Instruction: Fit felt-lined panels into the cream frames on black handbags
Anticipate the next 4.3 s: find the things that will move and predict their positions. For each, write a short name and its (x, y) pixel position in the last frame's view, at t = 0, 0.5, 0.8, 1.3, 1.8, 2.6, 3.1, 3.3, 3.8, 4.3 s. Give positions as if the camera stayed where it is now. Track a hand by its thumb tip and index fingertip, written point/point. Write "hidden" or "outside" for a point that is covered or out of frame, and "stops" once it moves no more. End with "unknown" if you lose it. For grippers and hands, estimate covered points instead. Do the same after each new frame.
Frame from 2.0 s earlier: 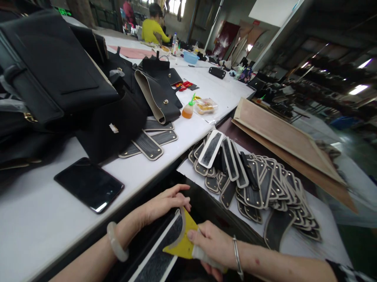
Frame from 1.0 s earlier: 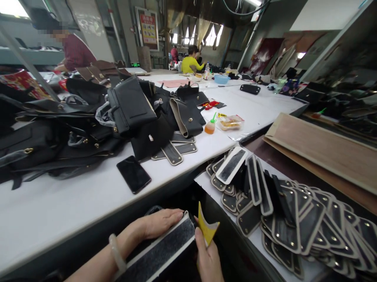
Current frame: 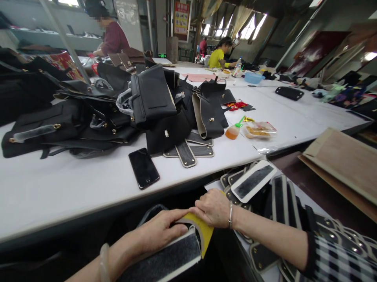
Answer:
yellow scraper tool with curved notch: (204, 224) (205, 229) (203, 231) (204, 235) (150, 238) (101, 253) (106, 250) (110, 250) (120, 262) hidden
black handbag with cream-framed base: (162, 261) (162, 266) (161, 270) outside outside outside outside outside outside outside
left hand: (188, 229)/(201, 216) (189, 229)/(192, 230) (188, 233)/(188, 235) (148, 231)/(159, 214) unknown
right hand: (190, 208)/(202, 212) (190, 211)/(201, 216) (190, 215)/(201, 220) (190, 220)/(200, 226) (132, 226)/(151, 226) outside/(97, 244) (70, 279)/(101, 245) (73, 275)/(104, 245) (89, 266)/(120, 248) unknown

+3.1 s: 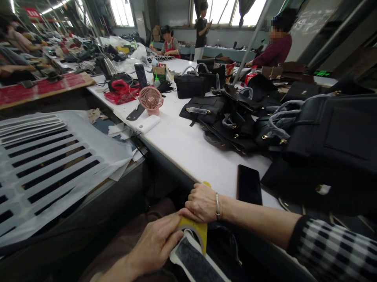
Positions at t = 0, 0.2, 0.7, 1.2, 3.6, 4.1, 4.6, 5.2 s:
yellow scraper tool with curved notch: (198, 222) (200, 226) (204, 247) hidden (167, 276) (169, 271) (170, 275) (179, 274)
black handbag with cream-framed base: (201, 268) (200, 268) outside outside outside outside outside outside
left hand: (182, 234)/(189, 225) (181, 235)/(190, 220) (184, 226)/(198, 224) (187, 230)/(195, 226) unknown
right hand: (180, 212)/(194, 212) (182, 213)/(195, 214) (190, 220)/(203, 233) unknown

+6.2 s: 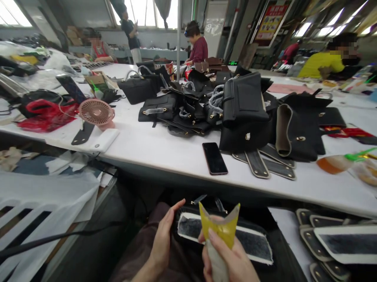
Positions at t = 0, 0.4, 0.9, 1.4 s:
yellow scraper tool with curved notch: (218, 239) (194, 146) (187, 147) (187, 147)
black handbag with cream-framed base: (227, 237) (220, 236) (214, 236) (212, 238)
left hand: (171, 207)/(182, 201) (176, 218)/(180, 202) (177, 217)/(179, 202) (180, 204)/(185, 203)
right hand: (207, 217)/(201, 220) (190, 152)/(192, 145) (216, 156)/(212, 154) (264, 226)/(248, 219)

